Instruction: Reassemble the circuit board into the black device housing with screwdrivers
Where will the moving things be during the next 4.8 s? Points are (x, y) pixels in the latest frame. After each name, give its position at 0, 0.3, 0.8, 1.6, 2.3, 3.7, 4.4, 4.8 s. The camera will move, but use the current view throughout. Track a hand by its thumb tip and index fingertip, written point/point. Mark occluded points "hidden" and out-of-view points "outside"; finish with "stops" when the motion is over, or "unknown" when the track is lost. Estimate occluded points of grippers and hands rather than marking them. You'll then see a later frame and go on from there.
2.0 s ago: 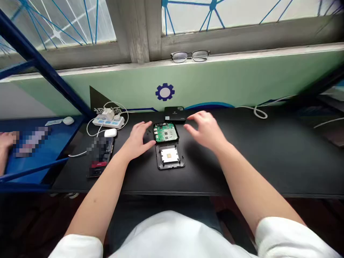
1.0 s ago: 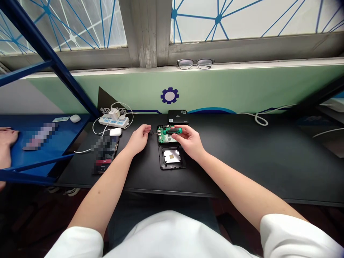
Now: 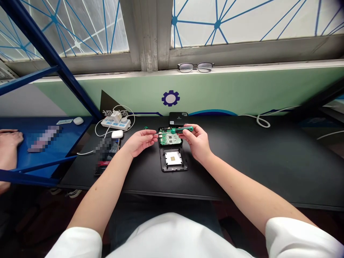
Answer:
green and black screwdriver: (180, 130) (180, 130) (179, 131) (181, 130) (182, 131) (170, 139) (172, 136) (177, 136)
left hand: (154, 137)/(155, 132) (154, 137)/(154, 133) (155, 135)/(151, 134) (154, 132)/(150, 136) (160, 137)/(152, 139) (164, 152)/(166, 157) (158, 138)/(155, 143) (153, 138)/(157, 130)
right hand: (183, 129)/(185, 127) (182, 130)/(185, 127) (182, 131)/(183, 127) (185, 129)/(186, 126) (184, 134)/(186, 127) (166, 145)/(166, 130) (178, 136)/(172, 125) (172, 140)/(182, 134)

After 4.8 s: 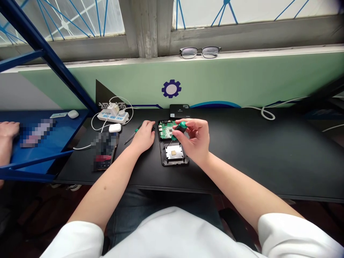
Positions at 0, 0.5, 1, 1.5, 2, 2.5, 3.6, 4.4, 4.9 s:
green and black screwdriver: (179, 129) (173, 131) (181, 128) (171, 131) (174, 130) (176, 129) (173, 132) (171, 130) (184, 120)
left hand: (152, 131)/(156, 123) (153, 131)/(159, 130) (149, 131)/(154, 125) (148, 131)/(152, 132) (150, 132)/(153, 133) (148, 132)/(152, 134) (161, 133)/(162, 136) (163, 140)/(163, 143) (163, 142)/(164, 144)
right hand: (173, 133)/(185, 126) (176, 133)/(169, 124) (175, 130)/(184, 123) (173, 134)/(168, 126) (176, 131)/(175, 122) (184, 128)/(177, 121) (175, 133)/(171, 125) (170, 135)/(171, 123) (183, 125)/(194, 109)

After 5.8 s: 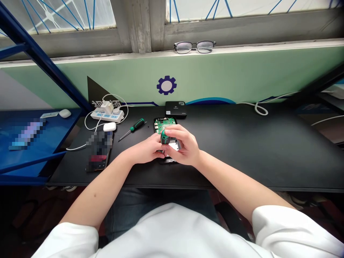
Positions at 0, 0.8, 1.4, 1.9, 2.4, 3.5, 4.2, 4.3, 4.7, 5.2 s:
left hand: (164, 152)/(168, 154) (163, 154)/(169, 153) (162, 155)/(166, 154) (150, 130)/(153, 129) (145, 129)/(151, 127) (144, 130)/(151, 129) (146, 129)/(152, 127) (146, 129)/(152, 128) (147, 130)/(150, 131) (147, 126)/(150, 128)
right hand: (164, 145)/(164, 133) (169, 149)/(162, 139) (169, 146)/(163, 137) (169, 143)/(167, 136) (173, 141)/(166, 138) (169, 144)/(164, 139) (165, 146)/(169, 136) (170, 143)/(166, 135) (168, 144)/(165, 134) (170, 142)/(167, 135)

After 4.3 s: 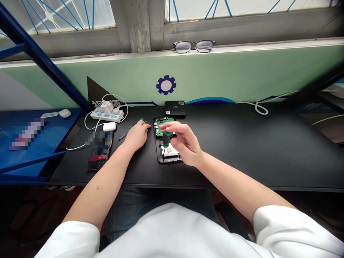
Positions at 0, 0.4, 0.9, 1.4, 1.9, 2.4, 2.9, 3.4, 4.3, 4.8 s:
green and black screwdriver: (167, 139) (166, 138) (166, 139) (166, 137) (164, 138) (172, 128) (179, 121) (178, 125) (184, 128) (184, 132)
left hand: (146, 129)/(152, 128) (146, 129)/(150, 131) (147, 125)/(149, 128) (147, 126)/(149, 128) (150, 127)/(152, 129) (151, 130)/(153, 131) (154, 131)/(155, 132) (159, 136)/(159, 138) (161, 145)/(164, 139) (160, 139)/(162, 135)
right hand: (169, 142)/(165, 134) (167, 143)/(164, 133) (169, 141)/(166, 134) (166, 141)/(168, 131) (169, 141)/(165, 130) (170, 137)/(178, 119) (178, 130)/(190, 112) (176, 135)/(185, 114) (179, 133)/(181, 116) (189, 131)/(182, 120)

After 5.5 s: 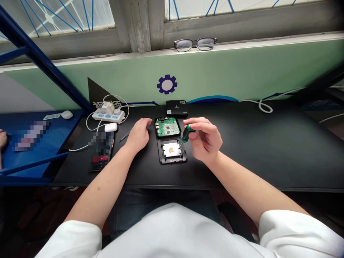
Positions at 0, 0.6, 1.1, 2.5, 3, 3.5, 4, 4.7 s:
green and black screwdriver: (186, 133) (187, 133) (185, 133) (187, 130) (189, 134) (191, 128) (204, 115) (202, 124)
black cover with metal plate and label: (172, 150) (172, 150) (172, 150) (174, 150) (174, 150) (175, 150) (169, 128) (151, 119)
left hand: (144, 129)/(153, 123) (147, 131)/(157, 127) (147, 129)/(155, 125) (167, 144)/(172, 137) (175, 157)/(177, 143) (173, 157)/(179, 148) (166, 136)/(164, 127) (151, 124)/(141, 115)
right hand: (189, 135)/(189, 129) (191, 131)/(191, 127) (193, 136)/(184, 129) (189, 129)/(187, 122) (190, 138)/(187, 128) (186, 130)/(185, 122) (200, 110)/(202, 103) (168, 138)/(171, 142)

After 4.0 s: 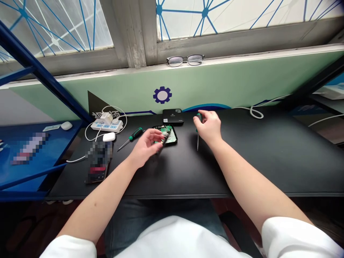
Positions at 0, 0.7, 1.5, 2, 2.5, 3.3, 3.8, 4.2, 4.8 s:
green and black screwdriver: (199, 123) (197, 132) stops
black cover with metal plate and label: (164, 138) (147, 129) (161, 141) (159, 143) stops
black housing with green circuit board: (166, 135) (160, 141) (161, 145) stops
left hand: (162, 145)/(160, 136) (148, 133)/(138, 125) (157, 152)/(155, 130) (154, 157)/(152, 129) (155, 158)/(156, 133) stops
right hand: (195, 118)/(196, 112) (165, 147)/(168, 151) (165, 155)/(162, 134) (165, 157)/(160, 141) (165, 159)/(161, 142) (166, 160)/(162, 144) (166, 157)/(163, 141) (167, 158)/(161, 143) (169, 156)/(162, 142)

